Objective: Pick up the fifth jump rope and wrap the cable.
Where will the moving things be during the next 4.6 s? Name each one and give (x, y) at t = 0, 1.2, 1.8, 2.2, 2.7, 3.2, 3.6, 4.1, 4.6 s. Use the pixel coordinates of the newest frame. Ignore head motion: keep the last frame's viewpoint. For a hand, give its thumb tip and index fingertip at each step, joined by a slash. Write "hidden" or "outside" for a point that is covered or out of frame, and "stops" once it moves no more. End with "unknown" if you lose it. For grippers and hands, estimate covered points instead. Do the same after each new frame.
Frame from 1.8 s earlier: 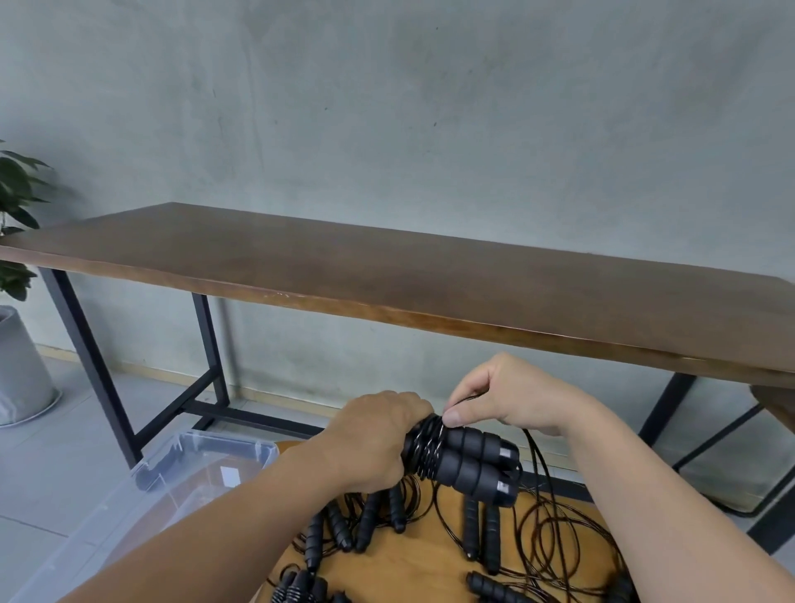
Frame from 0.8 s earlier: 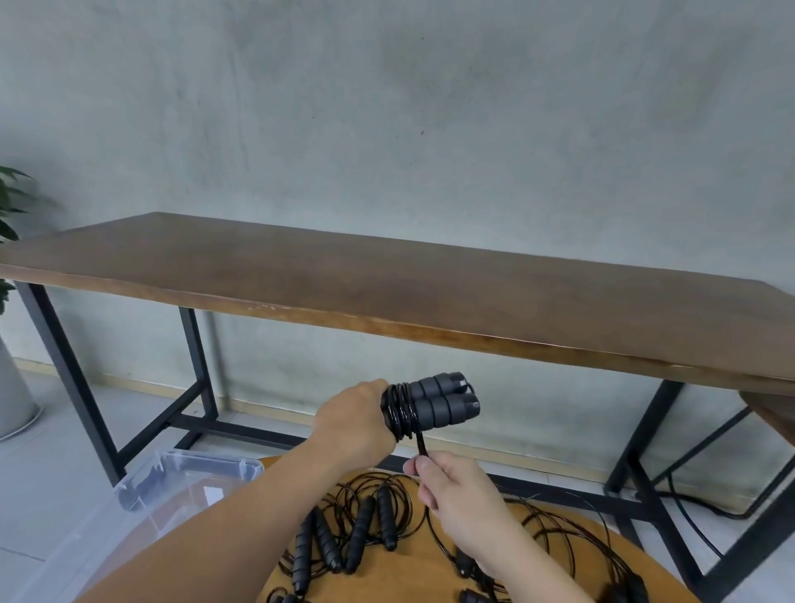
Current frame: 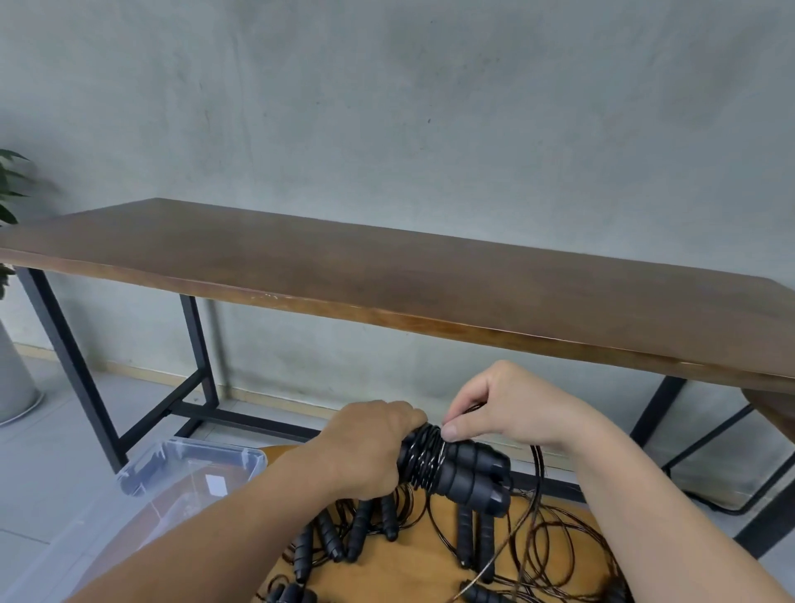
black jump rope with foam handles: (430, 459) (427, 419) (438, 449) (446, 458) (446, 454) (428, 404) (412, 407) (429, 448) (434, 460)
left hand: (398, 453)/(416, 438) (402, 424)/(410, 401) (402, 443)/(413, 421) (411, 456)/(428, 444) (413, 478)/(432, 456) (404, 432)/(417, 415) (383, 414)/(396, 397) (394, 442)/(416, 426) (396, 472)/(426, 460)
right hand: (438, 430)/(441, 429) (436, 447)/(440, 486) (463, 474)/(466, 491) (471, 449)/(477, 448) (473, 425)/(459, 434) (454, 427)/(433, 437) (442, 446)/(450, 480) (451, 451)/(460, 450) (466, 429)/(466, 435)

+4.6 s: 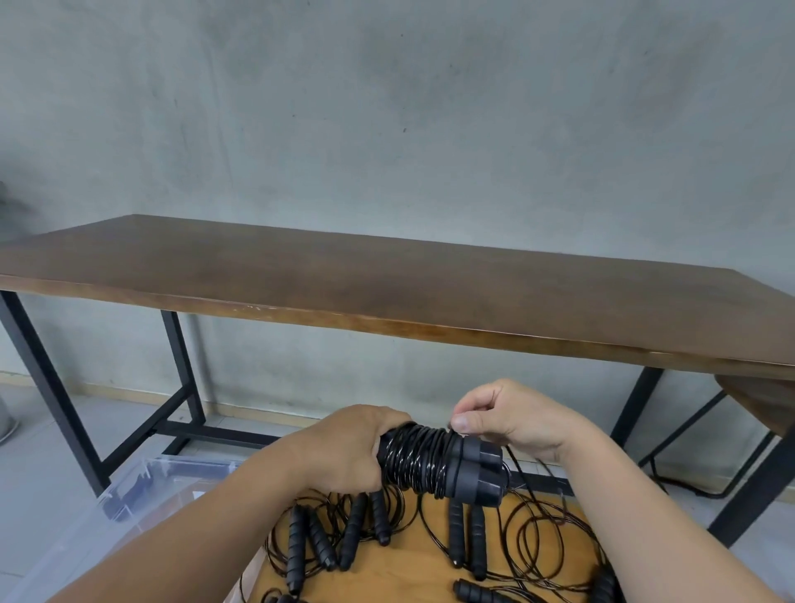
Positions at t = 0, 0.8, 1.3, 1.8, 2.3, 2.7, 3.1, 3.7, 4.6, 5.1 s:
black jump rope with foam handles: (416, 458) (401, 407) (396, 428) (409, 459) (408, 448) (413, 422) (415, 413) (413, 428) (402, 446) (403, 448)
left hand: (381, 472)/(408, 458) (373, 433)/(386, 417) (366, 437)/(379, 420) (369, 473)/(397, 461) (366, 482)/(396, 460) (387, 484)/(404, 455) (396, 472)/(404, 442) (409, 485)/(411, 450) (433, 419)/(433, 427) (427, 405)/(447, 426)
right hand: (445, 425)/(446, 431) (431, 438)/(414, 457) (443, 463)/(454, 488) (452, 434)/(447, 428) (445, 412)/(442, 422) (462, 401)/(438, 400) (468, 401)/(457, 398) (448, 392)/(433, 409) (442, 414)/(434, 408) (447, 409)/(459, 377)

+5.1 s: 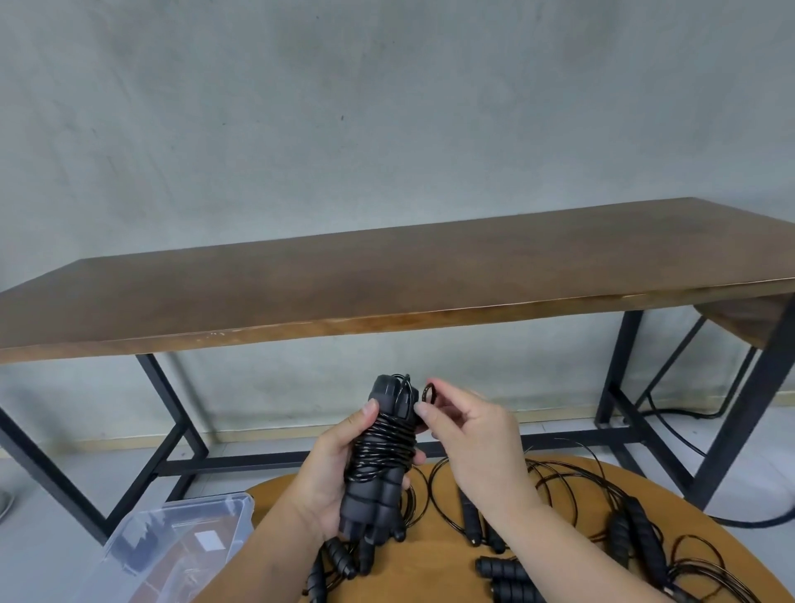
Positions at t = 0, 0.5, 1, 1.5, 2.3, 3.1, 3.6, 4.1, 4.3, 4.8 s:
black jump rope with foam handles: (381, 455) (380, 456) (373, 461) (382, 462) (399, 478) (390, 466) (384, 459) (393, 452) (394, 458) (393, 462)
left hand: (393, 408)/(426, 420) (393, 418)/(424, 431) (393, 418)/(412, 429) (399, 425)/(426, 437) (423, 438)/(440, 446) (412, 431)/(420, 437) (408, 426)/(417, 425) (418, 426)/(423, 412) (422, 434)/(422, 414) (409, 421)/(431, 436)
right hand: (420, 404)/(429, 368) (423, 401)/(413, 384) (402, 417)/(396, 390) (407, 413)/(405, 419) (429, 442)/(427, 438) (425, 425)/(422, 408) (426, 409)/(417, 398) (429, 403)/(421, 404) (429, 422)/(425, 420) (452, 425)/(467, 399)

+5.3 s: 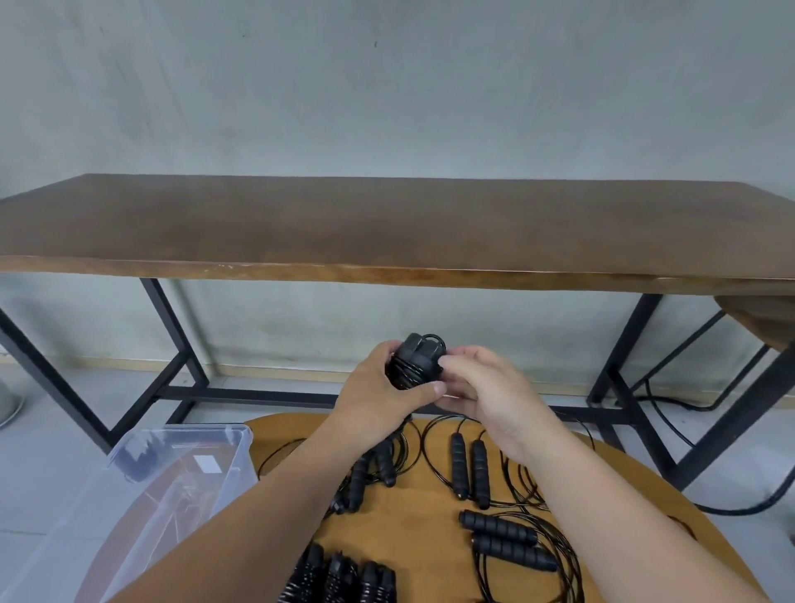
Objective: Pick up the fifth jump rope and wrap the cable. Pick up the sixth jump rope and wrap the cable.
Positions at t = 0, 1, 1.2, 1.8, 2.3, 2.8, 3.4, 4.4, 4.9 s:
black jump rope with foam handles: (411, 368) (355, 577) (352, 595) outside (354, 572) stops
black jump rope with foam handles: (507, 541) (507, 541) (507, 541) (507, 541) (507, 541) (507, 541) (514, 542) (462, 495) (412, 434)
left hand: (445, 383)/(419, 345) (345, 559)/(351, 537) (339, 584)/(344, 558) (340, 594)/(339, 560) (374, 528)/(370, 566) (480, 508)/(484, 513) (501, 529)/(493, 511) (469, 550)/(466, 476) (400, 494)/(415, 421)
right hand: (436, 362)/(437, 354) (362, 549)/(372, 541) (361, 568)/(369, 566) (359, 571)/(375, 564) (404, 522)/(399, 553) (530, 543)/(520, 552) (524, 545)/(520, 559) (481, 497)/(463, 509) (477, 417)/(458, 460)

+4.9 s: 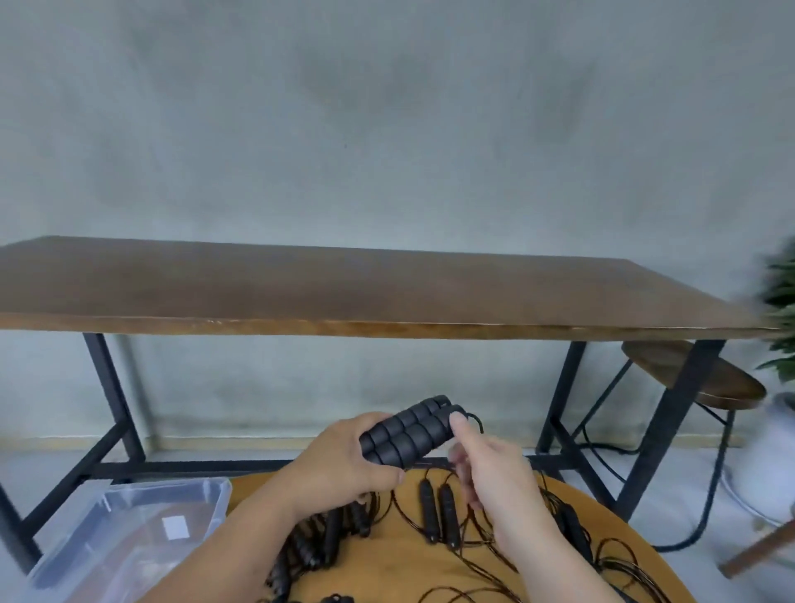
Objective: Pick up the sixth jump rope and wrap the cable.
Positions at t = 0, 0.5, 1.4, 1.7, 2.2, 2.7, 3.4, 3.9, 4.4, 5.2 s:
black jump rope with foam handles: (410, 434) (433, 385) (462, 393) (443, 400) (484, 452) (470, 412) (447, 419) (469, 455) (500, 463) (449, 400)
left hand: (405, 478)/(411, 424) (451, 416)/(436, 398) (475, 400)/(470, 415) (459, 433)/(436, 401) (472, 495)/(462, 442) (479, 460)/(462, 405) (453, 453)/(432, 398) (462, 489)/(461, 429) (485, 508)/(484, 441) (451, 435)/(437, 385)
right hand: (456, 417)/(443, 456) (502, 383)/(475, 397) (455, 416)/(443, 456) (479, 441)/(479, 459) (474, 416)/(475, 411) (466, 408)/(465, 411) (457, 458)/(472, 490) (470, 454)/(471, 453) (483, 431)/(483, 430) (461, 421)/(443, 449)

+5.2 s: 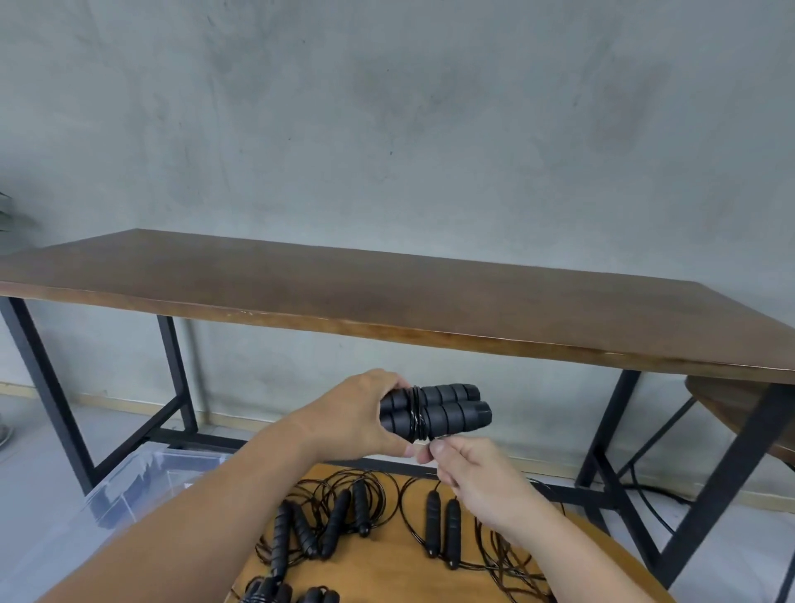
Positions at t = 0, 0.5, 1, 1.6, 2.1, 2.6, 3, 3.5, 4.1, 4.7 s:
black jump rope with foam handles: (425, 413) (420, 426) (424, 434) (443, 458) (446, 439) (431, 405) (422, 405) (425, 432) (436, 452) (423, 414)
left hand: (419, 449)/(416, 396) (400, 430)/(400, 403) (414, 435)/(415, 406) (428, 463)/(430, 445) (431, 461)/(437, 442) (430, 436)/(429, 418) (410, 420)/(419, 389) (397, 426)/(417, 402) (427, 455)/(445, 444) (416, 445)/(434, 408)
right hand: (436, 436)/(415, 461) (417, 459)/(425, 485) (429, 436)/(428, 451) (440, 436)/(446, 432) (462, 404)/(451, 420) (444, 421)/(435, 442) (438, 438)/(421, 457) (430, 434)/(444, 462) (445, 421)/(446, 424) (447, 417)/(435, 432)

